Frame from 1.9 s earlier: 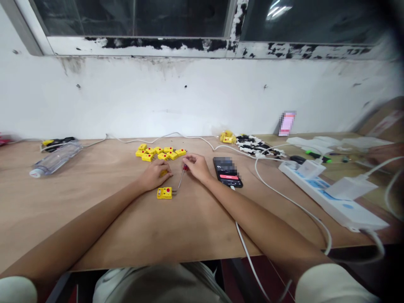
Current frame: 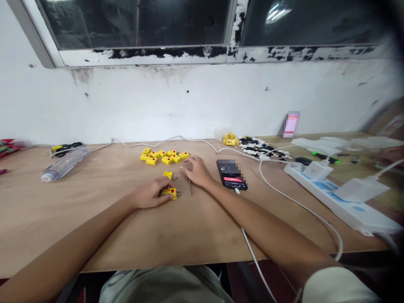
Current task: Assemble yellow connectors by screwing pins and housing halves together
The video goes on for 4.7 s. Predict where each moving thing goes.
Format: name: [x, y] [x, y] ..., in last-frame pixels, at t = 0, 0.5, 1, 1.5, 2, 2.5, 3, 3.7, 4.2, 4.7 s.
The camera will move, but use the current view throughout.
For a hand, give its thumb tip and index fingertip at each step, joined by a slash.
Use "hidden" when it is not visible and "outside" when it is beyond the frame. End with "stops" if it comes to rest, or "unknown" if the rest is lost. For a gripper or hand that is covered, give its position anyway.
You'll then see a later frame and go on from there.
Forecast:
small yellow connector cover: [165, 192] [165, 191] [165, 190] [166, 190] [167, 180] [181, 176] [175, 170] [152, 171] [155, 176] hidden
left hand: [173, 196]/[174, 192] [173, 195]/[176, 191] [172, 191]/[175, 190] [173, 194]/[173, 188] [171, 186]/[167, 172] [167, 193]/[169, 183] [164, 179]/[165, 168] [156, 173]/[157, 168] [155, 173]/[154, 174] [159, 190]/[163, 186]
right hand: [182, 167]/[183, 164] [175, 202]/[179, 193] [174, 201]/[177, 192] [171, 201]/[176, 192] [171, 184]/[167, 180] [183, 178]/[180, 177] [177, 174]/[174, 169] [177, 173]/[176, 169] [176, 175]/[175, 173] [170, 189]/[167, 191]

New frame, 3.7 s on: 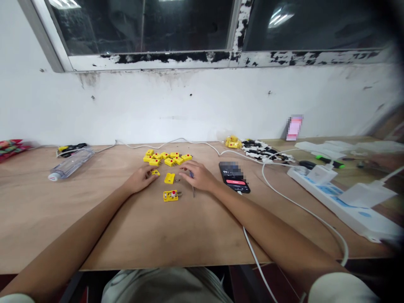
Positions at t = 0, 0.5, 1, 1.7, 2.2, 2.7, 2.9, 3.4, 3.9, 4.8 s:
left hand: [159, 174]/[160, 169] [158, 174]/[157, 175] [162, 191]/[166, 188] [164, 187]/[167, 188] [166, 188]/[169, 188] [168, 189]/[169, 189] [168, 188]/[171, 186] [167, 183]/[170, 181] [166, 182]/[169, 181] [164, 181]/[168, 180]
right hand: [181, 174]/[179, 170] [179, 176]/[178, 175] [173, 190]/[171, 193] [191, 167]/[189, 166] [199, 155]/[210, 153] [197, 155]/[208, 153] [198, 156]/[210, 154] [196, 157]/[208, 154] [197, 157]/[207, 155] [198, 161]/[211, 156]

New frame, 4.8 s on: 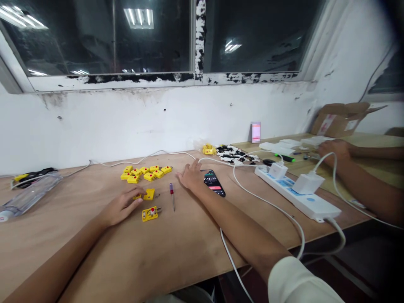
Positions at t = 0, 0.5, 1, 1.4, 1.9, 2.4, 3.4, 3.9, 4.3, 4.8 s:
yellow connector body with metal pins: [150, 214] [150, 214] [150, 214] [150, 214] [150, 207] [153, 191] [157, 189] [153, 210] stops
left hand: [142, 199]/[147, 197] [143, 201]/[149, 199] [143, 201]/[149, 199] [149, 224]/[154, 208] [149, 213]/[153, 204] [152, 190]/[153, 189] [158, 187]/[156, 190] [151, 212]/[154, 208] [150, 216]/[153, 212] [151, 215]/[154, 211]
right hand: [178, 172]/[189, 166] [180, 172]/[191, 165] [180, 172]/[191, 165] [167, 181]/[166, 183] [165, 197]/[160, 197] [167, 196]/[158, 188] [165, 188]/[163, 193] [175, 169]/[185, 162] [179, 168]/[190, 164] [179, 169]/[190, 165]

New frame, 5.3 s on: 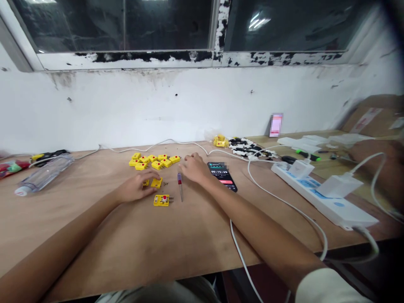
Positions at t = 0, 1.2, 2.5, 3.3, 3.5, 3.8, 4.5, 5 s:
yellow connector body with metal pins: [162, 200] [162, 200] [165, 201] [169, 204] stops
small screwdriver with purple and red handle: [180, 185] [180, 185] [177, 174] [159, 184] stops
left hand: [157, 189]/[161, 183] [164, 184]/[168, 187] [158, 206]/[161, 198] [161, 203]/[163, 205] [161, 203]/[163, 205] stops
right hand: [180, 165]/[185, 162] [178, 177]/[177, 181] [177, 173]/[173, 172] [163, 181]/[162, 171] [162, 181]/[164, 171] [162, 182]/[164, 172] [157, 179]/[166, 181] [154, 179]/[166, 183]

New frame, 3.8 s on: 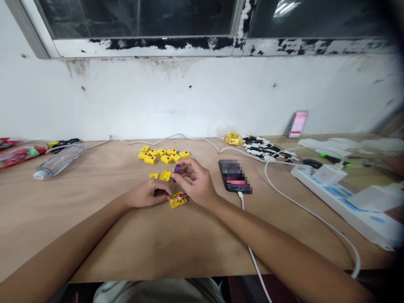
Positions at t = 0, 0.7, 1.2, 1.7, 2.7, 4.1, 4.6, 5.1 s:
right hand: [173, 177]/[176, 167] [169, 173]/[178, 176] [166, 173]/[178, 178] [169, 175]/[165, 175] [174, 173]/[167, 172] [165, 176]/[162, 171] [166, 175]/[160, 173] [170, 174]/[157, 173]

